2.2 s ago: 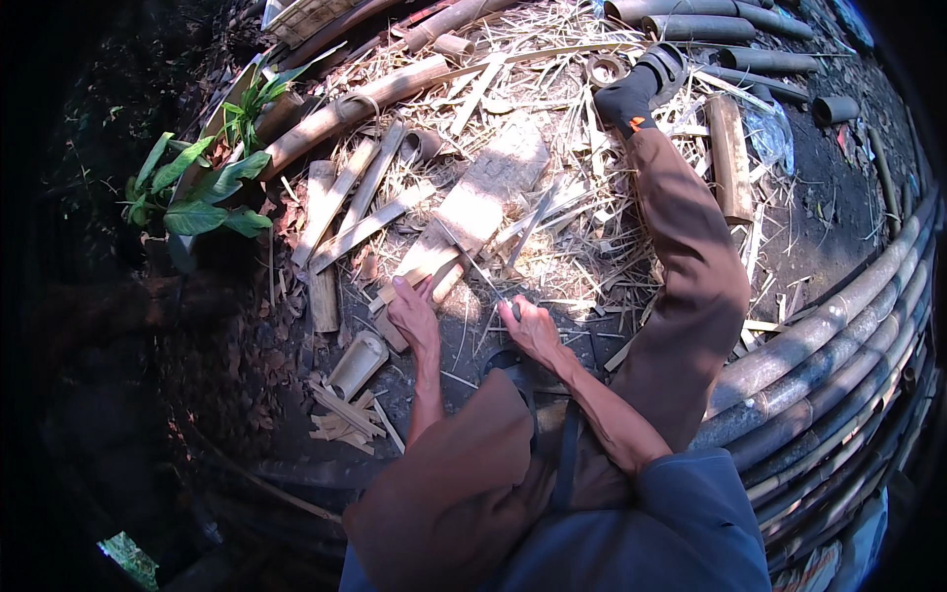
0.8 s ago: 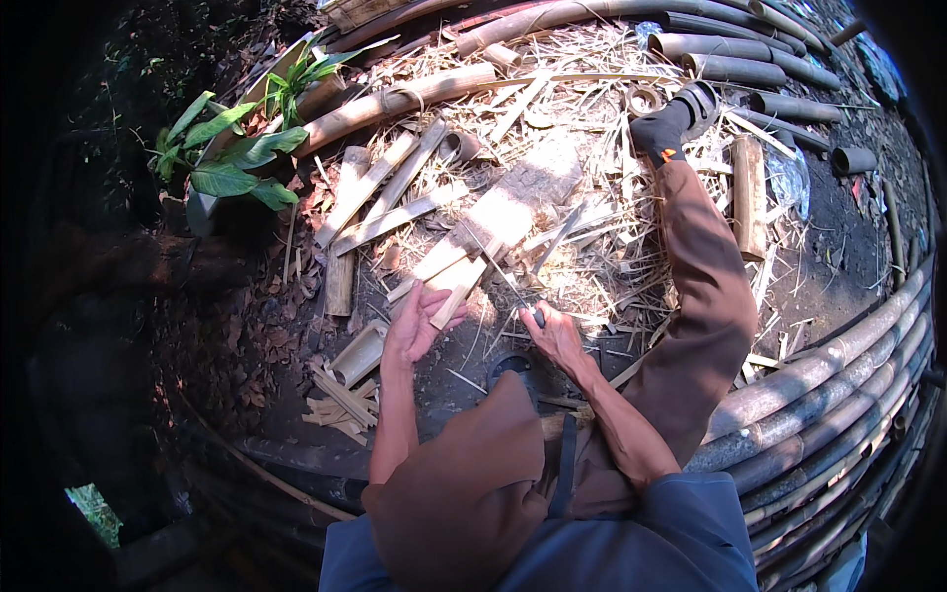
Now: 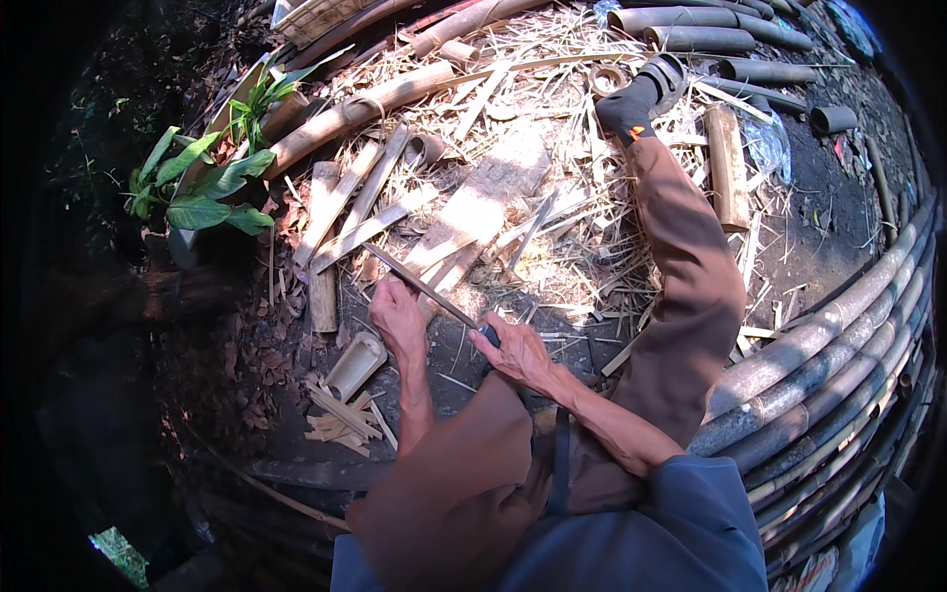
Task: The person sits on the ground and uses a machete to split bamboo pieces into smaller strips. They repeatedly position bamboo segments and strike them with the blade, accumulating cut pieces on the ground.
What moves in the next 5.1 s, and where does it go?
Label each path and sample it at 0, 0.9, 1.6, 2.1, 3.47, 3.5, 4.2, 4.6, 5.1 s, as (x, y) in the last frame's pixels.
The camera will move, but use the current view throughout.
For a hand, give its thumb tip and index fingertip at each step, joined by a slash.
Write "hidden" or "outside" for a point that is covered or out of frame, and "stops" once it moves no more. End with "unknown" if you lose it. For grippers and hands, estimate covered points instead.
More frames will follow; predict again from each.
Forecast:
machete with dark handle: (429, 292) (481, 250) (497, 259) (504, 275) (504, 275) (504, 275) (468, 254) (465, 243) (470, 245)
short flat bamboo strip: (431, 278) (426, 250) (417, 270) (445, 313) (436, 312) (438, 309) (436, 308) (459, 279) (467, 290)
left hand: (396, 282)/(400, 272) (376, 262)/(376, 253) (359, 280)/(354, 280) (406, 294)/(412, 280) (376, 292)/(380, 278) (377, 292)/(382, 278) (416, 292)/(450, 278) (465, 303)/(469, 298) (481, 313)/(484, 303)
right hand: (474, 336)/(492, 328) (500, 286)/(509, 285) (500, 296)/(521, 267) (484, 326)/(491, 333) (488, 323)/(486, 334) (488, 322)/(485, 333) (485, 277)/(489, 278) (461, 276)/(465, 279) (476, 272)/(479, 274)

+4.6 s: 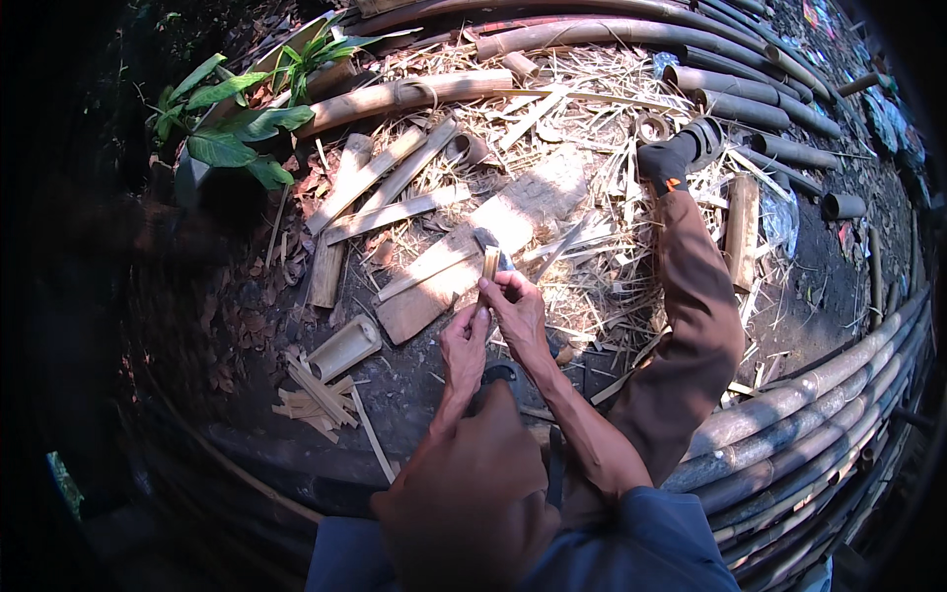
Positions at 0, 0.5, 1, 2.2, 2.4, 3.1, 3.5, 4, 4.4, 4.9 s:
machete with dark handle: (494, 252) (496, 255) (497, 266) (520, 282) (520, 284) (488, 293) (446, 288) (479, 275) (492, 277) (569, 179)
short flat bamboo strip: (487, 284) (491, 297) (475, 328) (320, 393) stops
long flat bamboo strip: (428, 269) (428, 269) (428, 269) (428, 269) (427, 274) (431, 263) (429, 256) (431, 247) (412, 244) (415, 278)
left hand: (482, 310)/(484, 305) (495, 322)/(497, 313) (473, 311)/(490, 304) (396, 303)/(376, 293) (391, 305)/(378, 294) (395, 266)/(395, 272) (393, 254)/(393, 259) (404, 244)/(401, 247) (427, 246)/(423, 243) (450, 297)/(449, 280)
right hand: (487, 282)/(487, 286) (500, 281)/(500, 284) (497, 300)/(495, 308) (541, 344)/(553, 306) (531, 339)/(541, 323) (507, 338)/(517, 330) (474, 330)/(487, 325) (496, 321)/(510, 322) (502, 317)/(513, 314) (581, 234)/(590, 234)

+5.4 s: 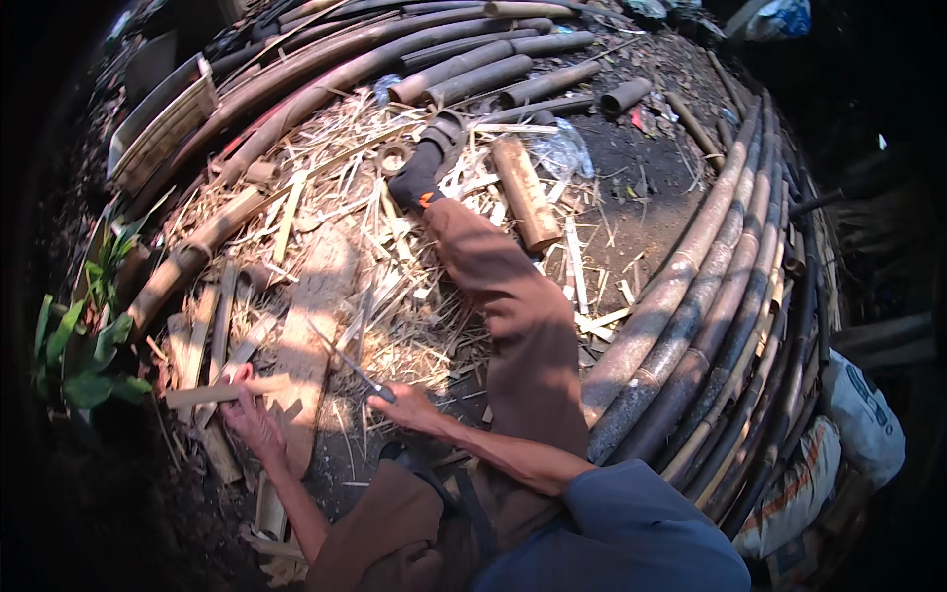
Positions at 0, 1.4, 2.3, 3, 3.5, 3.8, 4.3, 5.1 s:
machete with dark handle: (349, 363) (292, 348) (279, 341) (271, 352) (278, 345) (279, 348) (270, 336) (259, 335)
long flat bamboo strip: (225, 391) (319, 362) (324, 367) (319, 377) (323, 361) (320, 362) (315, 369) (313, 382)
left hand: (240, 387)/(230, 375) (321, 360)/(300, 345) (312, 361)/(322, 356) (297, 366)/(323, 373) (328, 366)/(301, 356) (327, 365)/(294, 360) (292, 360)/(321, 357) (288, 397)/(286, 379)
right hand: (372, 402)/(382, 404) (321, 367)/(339, 395) (322, 387)/(317, 365) (319, 394)/(315, 372) (314, 382)/(311, 375) (312, 382)/(304, 374) (315, 385)/(309, 368) (309, 387)/(304, 366)

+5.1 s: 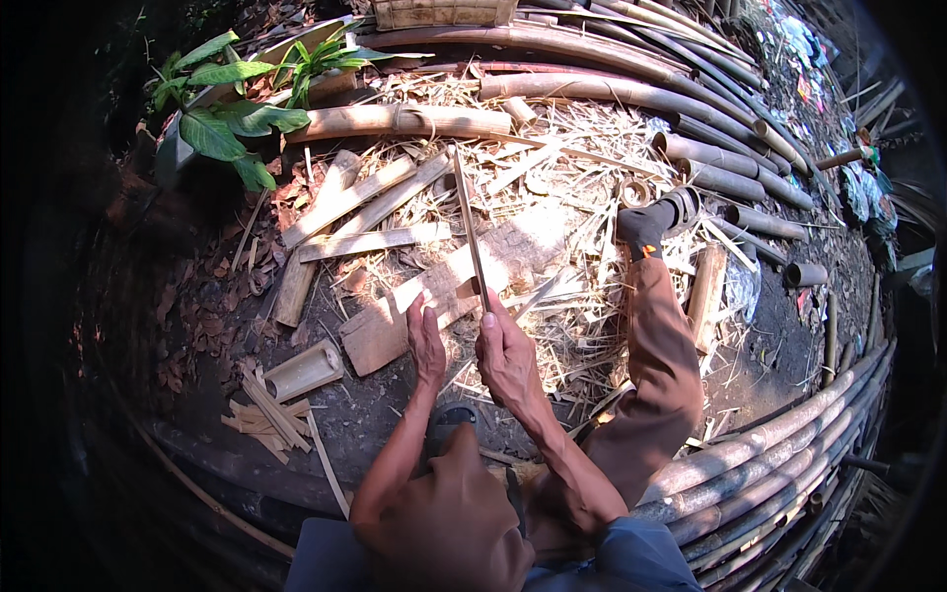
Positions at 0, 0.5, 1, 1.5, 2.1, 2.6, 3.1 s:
machete with dark handle: (472, 240) (468, 269) (457, 250) (463, 291) (461, 291) (419, 285) (471, 304)
long flat bamboo strip: (456, 308) (444, 321) (438, 307) (446, 324) (449, 289) (448, 302) (454, 290)
left hand: (430, 303)/(434, 286) (411, 340)/(418, 336) (392, 310)/(414, 326) (372, 322)/(398, 339) (418, 267)/(424, 291) (419, 284)/(421, 299) (425, 275)/(429, 293)
right hand: (486, 318)/(485, 296) (485, 320)/(488, 291) (472, 313)/(482, 291) (474, 330)/(481, 314) (464, 340)/(467, 344) (455, 342)/(458, 347) (478, 334)/(482, 339)

